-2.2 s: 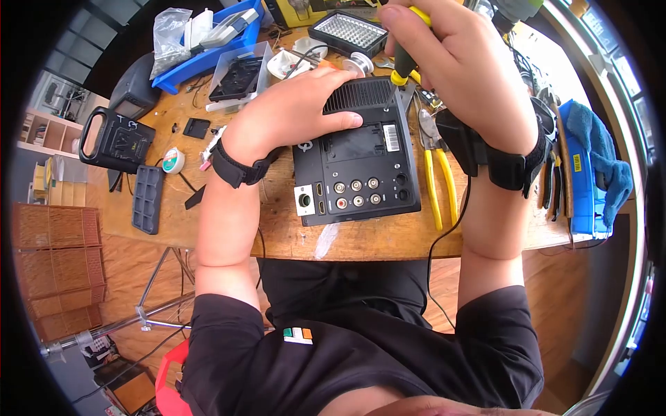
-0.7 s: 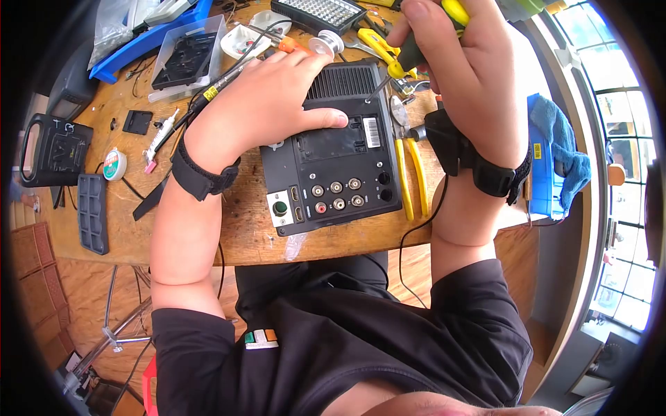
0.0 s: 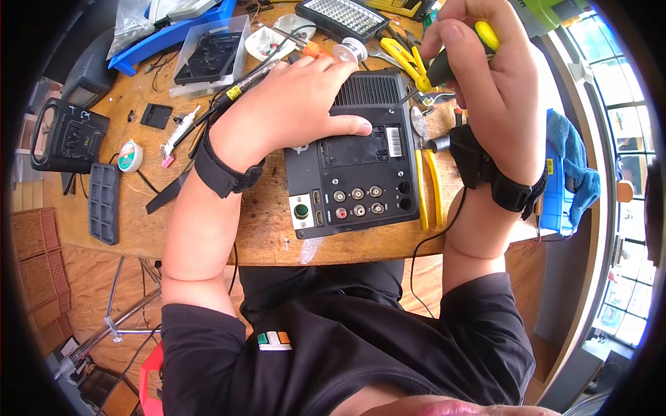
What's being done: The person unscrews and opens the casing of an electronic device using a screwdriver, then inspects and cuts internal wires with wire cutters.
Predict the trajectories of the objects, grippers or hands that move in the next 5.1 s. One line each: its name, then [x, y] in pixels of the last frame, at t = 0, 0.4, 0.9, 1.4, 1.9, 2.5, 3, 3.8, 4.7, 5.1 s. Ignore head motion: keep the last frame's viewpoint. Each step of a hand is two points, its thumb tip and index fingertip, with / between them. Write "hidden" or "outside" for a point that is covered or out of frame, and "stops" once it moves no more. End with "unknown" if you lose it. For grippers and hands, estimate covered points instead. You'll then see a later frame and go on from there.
right hand: [446, 29]/[443, 23] [449, 34]/[445, 21] [448, 22]/[451, 2] [457, 17]/[445, 1] [477, 27]/[451, 1] [443, 23]/outside [448, 32]/[446, 5] [451, 33]/outside [445, 24]/[448, 14] [465, 21]/[454, 14]

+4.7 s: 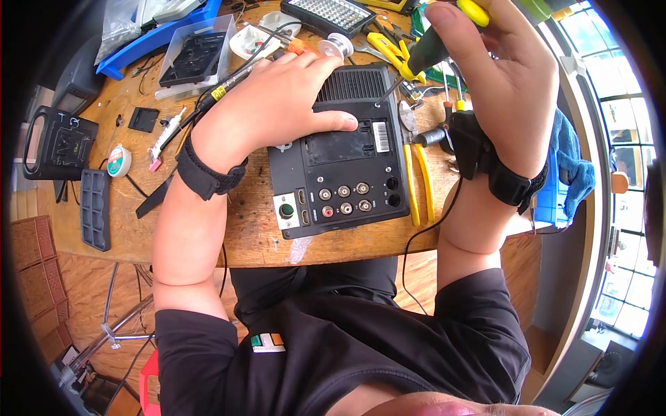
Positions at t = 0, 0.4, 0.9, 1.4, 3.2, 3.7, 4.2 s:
left hand: [341, 118]/[335, 59] [342, 119]/[335, 59] [342, 119]/[336, 58] [342, 119]/[336, 60] [341, 119]/[336, 59] [343, 120]/[334, 59] [348, 126]/[327, 71]
right hand: [428, 11]/[431, 1] [449, 7]/[437, 1] [448, 9]/outside [446, 13]/outside [453, 12]/[439, 3] [443, 23]/[437, 21] [635, 232]/[625, 226]

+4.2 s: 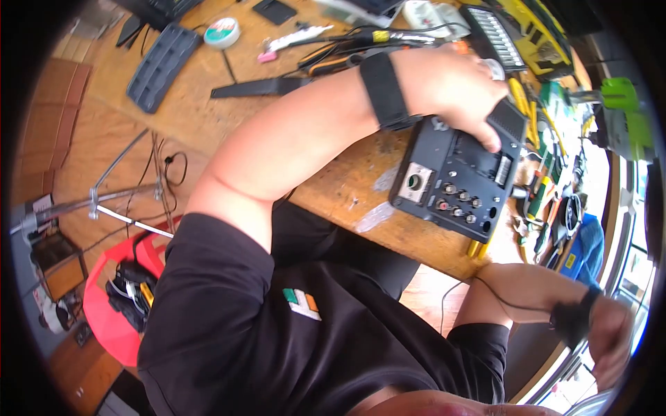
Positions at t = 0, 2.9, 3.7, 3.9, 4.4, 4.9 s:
left hand: [487, 146]/[489, 90] [524, 152]/[547, 111] [413, 410]/[480, 332] outside/[484, 388] outside/[488, 409] outside

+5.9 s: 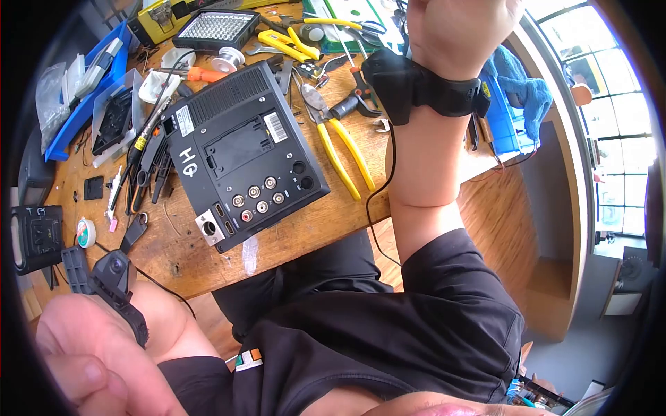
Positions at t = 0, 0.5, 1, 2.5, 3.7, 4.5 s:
green and yellow screwdriver: hidden hidden [205, 19] [193, 47] [206, 53] [204, 84]
left hand: outside [191, 415]/outside outside [117, 394]/outside [319, 292]/[313, 289] [302, 296]/[298, 295]

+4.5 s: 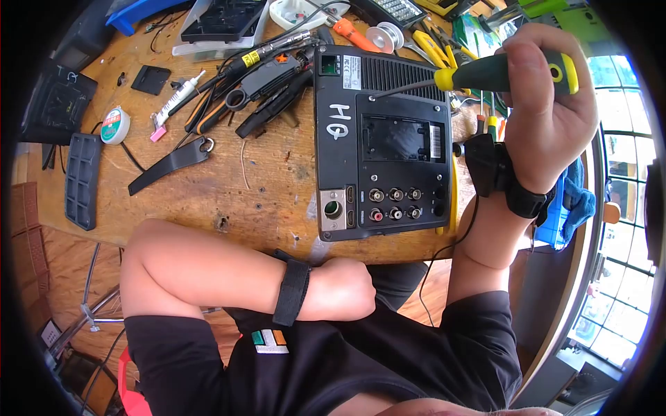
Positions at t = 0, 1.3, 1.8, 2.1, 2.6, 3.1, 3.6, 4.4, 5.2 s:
green and yellow screwdriver: [465, 77] [434, 59] [443, 66] [431, 65] [419, 66] [438, 51] [431, 56] [429, 58] [598, 152]
left hand: [349, 302]/[346, 299] [366, 335]/[358, 332] [360, 41]/[351, 35] [376, 48]/[365, 47] [380, 57]/[366, 55] [376, 59]/[378, 48] [375, 58]/[378, 46] [373, 59]/[374, 49] [385, 57]/[378, 54]
right hand: [521, 49]/[514, 38] [464, 30]/outside [469, 38]/outside [468, 40]/outside [478, 30]/outside [463, 23]/outside [470, 31]/outside [461, 21]/outside unknown

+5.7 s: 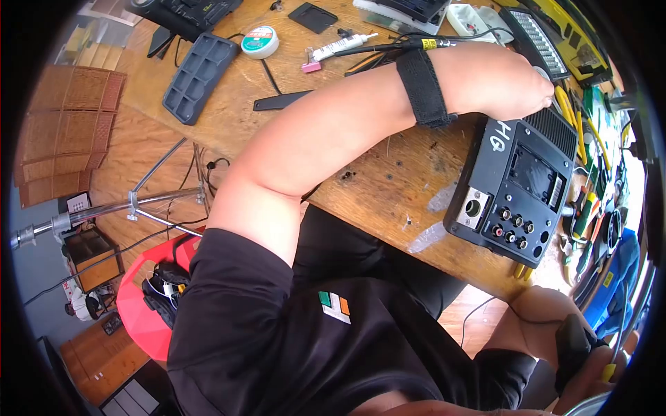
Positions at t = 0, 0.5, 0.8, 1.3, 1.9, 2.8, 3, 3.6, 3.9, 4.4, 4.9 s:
green and yellow screwdriver: hidden hidden hidden hidden [638, 287] [613, 160] [607, 151] [605, 153] [602, 150] [601, 144] [601, 137]

